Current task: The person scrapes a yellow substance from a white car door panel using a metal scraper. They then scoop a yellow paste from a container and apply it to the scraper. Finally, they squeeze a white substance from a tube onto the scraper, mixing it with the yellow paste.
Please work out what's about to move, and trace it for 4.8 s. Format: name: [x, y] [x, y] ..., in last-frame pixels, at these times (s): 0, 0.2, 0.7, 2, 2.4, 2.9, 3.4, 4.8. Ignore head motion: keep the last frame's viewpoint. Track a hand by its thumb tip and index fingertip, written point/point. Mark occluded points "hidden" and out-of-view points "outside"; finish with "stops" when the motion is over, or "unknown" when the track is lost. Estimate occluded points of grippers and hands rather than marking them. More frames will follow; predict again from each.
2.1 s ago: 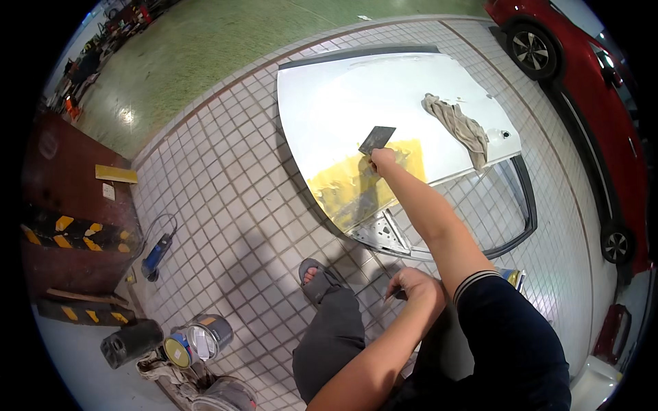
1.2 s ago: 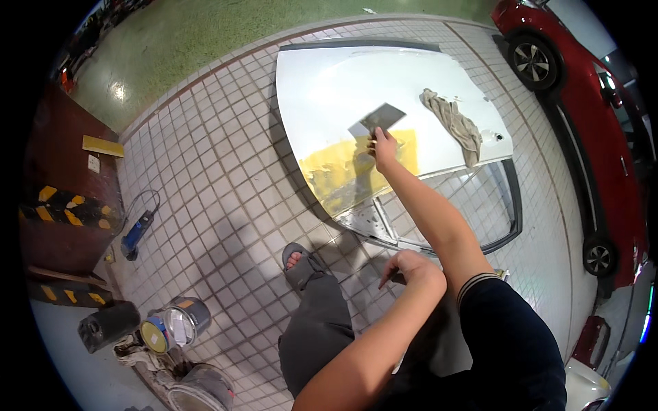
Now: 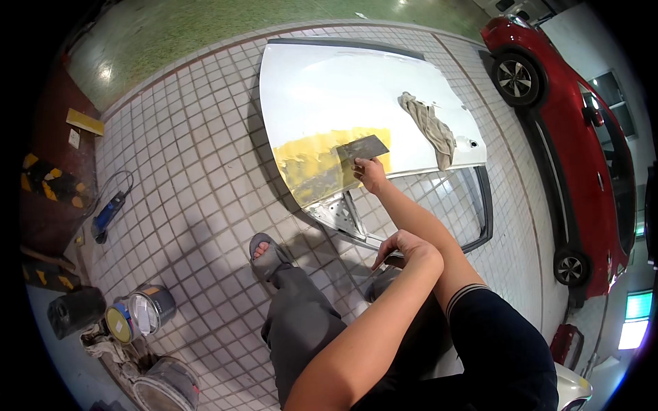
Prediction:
flat metal scraper: [364, 150] [363, 157] [359, 153] [356, 152] [354, 147] [354, 147] [352, 150] [349, 152]

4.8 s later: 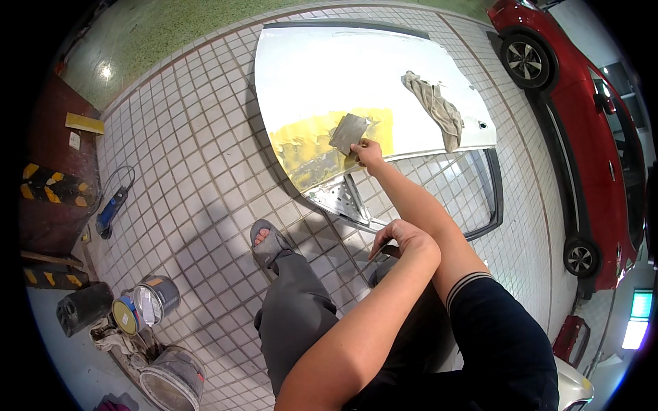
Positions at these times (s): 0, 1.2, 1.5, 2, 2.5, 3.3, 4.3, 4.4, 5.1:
flat metal scraper: [350, 134] [296, 83] [349, 97] [481, 171] [469, 182] [444, 168] [458, 148] [455, 160] [430, 155]
flat metal scraper: [385, 253] [372, 258] [375, 248] [406, 232] [434, 227] [400, 229] [383, 178] [385, 183] [404, 145]
left hand: [386, 254]/[380, 250] [396, 264]/[390, 256] [405, 247]/[402, 238] [419, 198]/[425, 195] [455, 201]/[442, 189] [419, 182]/[407, 184] [376, 128]/[383, 138] [378, 132]/[385, 143] [386, 147]/[382, 146]
right hand: [350, 146]/[354, 147] [303, 101]/[310, 99] [365, 109]/[368, 104] [483, 187]/[482, 173] [466, 198]/[468, 182] [444, 183]/[442, 166] [467, 157]/[457, 155] [465, 160]/[455, 160] [436, 160]/[439, 155]

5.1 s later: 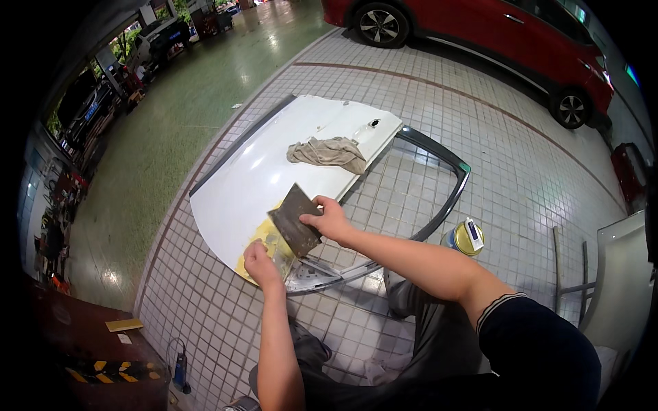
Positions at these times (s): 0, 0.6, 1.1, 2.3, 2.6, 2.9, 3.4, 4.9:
flat metal scraper: [297, 219] [297, 225] [303, 220] [323, 210] [311, 217] [299, 224] [296, 246] [309, 249]
flat metal scraper: [278, 228] [288, 250] [275, 250] [261, 255] [265, 254] [270, 253] [270, 255] [266, 257]
left hand: [264, 242]/[268, 240] [273, 242]/[281, 240] [263, 243]/[259, 242] [237, 246]/[239, 245] [256, 238]/[243, 245] [266, 238]/[243, 243] [273, 241]/[245, 243] [263, 244]/[240, 246]
right hand: [301, 219]/[307, 210] [302, 226]/[307, 213] [303, 227]/[307, 215] [320, 208]/[322, 201] [310, 216]/[310, 205] [301, 223]/[294, 212] [296, 255]/[291, 225] [297, 258]/[308, 226]

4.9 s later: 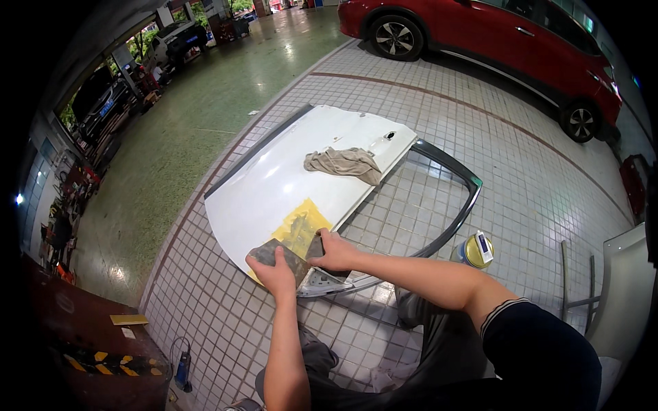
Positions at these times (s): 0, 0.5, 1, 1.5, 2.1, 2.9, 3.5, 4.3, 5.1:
flat metal scraper: [281, 262] [288, 263] [291, 261] [294, 249] [277, 251] [300, 254] [323, 286] [322, 273] [322, 276]
left hand: [278, 248]/[255, 249] [283, 248]/[260, 249] [285, 246]/[271, 248] [298, 242]/[293, 241] [278, 242]/[265, 241] [312, 254]/[285, 241] [317, 259]/[309, 253] [313, 257]/[306, 255] [310, 257]/[307, 256]
right hand: [310, 264]/[322, 234] [307, 240]/[301, 238] [305, 261]/[297, 235] [305, 265]/[298, 251] [304, 263]/[300, 252] [312, 241]/[318, 229] [314, 246]/[318, 237] [316, 244]/[322, 236] [313, 246]/[316, 238]

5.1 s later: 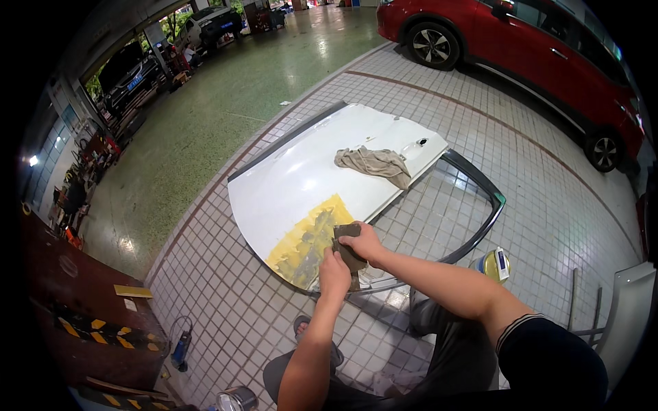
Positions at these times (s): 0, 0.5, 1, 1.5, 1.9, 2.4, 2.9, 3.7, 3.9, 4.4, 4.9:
flat metal scraper: [351, 246] [348, 230] [341, 245] [339, 247] [343, 237] [347, 237] [344, 233] [332, 242] [339, 232] [335, 242] [326, 244]
flat metal scraper: [347, 272] [335, 246] [322, 250] [333, 266] [323, 246] [330, 245] [324, 245] [335, 272] [323, 243] [334, 280] [328, 280]
left hand: [337, 252]/[334, 251] [325, 244]/[318, 239] [326, 243]/[315, 240] [323, 244]/[317, 242] [325, 243]/[319, 240] [334, 244]/[323, 239] [333, 243]/[323, 236] [324, 245]/[328, 238] [326, 240]/[326, 233] [329, 250]/[325, 247] [322, 251]/[320, 250]
right hand: [341, 242]/[344, 234] [338, 232]/[340, 225] [332, 243]/[330, 233] [329, 244]/[331, 234] [334, 234]/[340, 224] [335, 235]/[342, 225] [333, 229]/[341, 218] [323, 242]/[334, 219] [328, 232]/[340, 216] [329, 244]/[337, 227] [321, 247]/[330, 230]

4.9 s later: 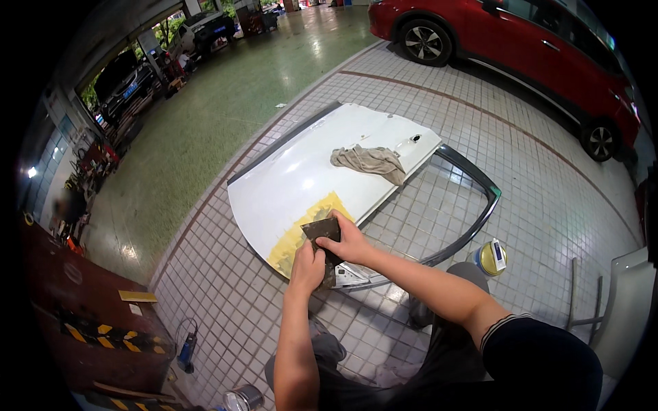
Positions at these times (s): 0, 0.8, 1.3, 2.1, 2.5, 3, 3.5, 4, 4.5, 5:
flat metal scraper: [324, 238] [329, 243] [324, 259] [328, 244] [345, 226] [363, 201] [336, 214] [326, 257] [381, 238] [463, 159]
flat metal scraper: [327, 273] [293, 238] [296, 231] [314, 234] [328, 235] [314, 241] [302, 240] [274, 241] [320, 226] [400, 257]
left hand: [320, 246]/[318, 245] [284, 230]/[286, 211] [294, 224]/[290, 200] [314, 229]/[314, 204] [330, 230]/[327, 205] [309, 233]/[308, 228] [290, 231]/[282, 234] [264, 235]/[257, 241] [310, 219]/[299, 220] [396, 254]/[393, 243]
right hand: [319, 241]/[327, 225] [319, 235]/[324, 223] [320, 249]/[317, 250] [325, 236]/[328, 232] [344, 214]/[346, 213] [367, 189]/[370, 190] [333, 212]/[340, 200] [334, 257]/[322, 244] [388, 241]/[374, 232] [464, 172]/[454, 152]

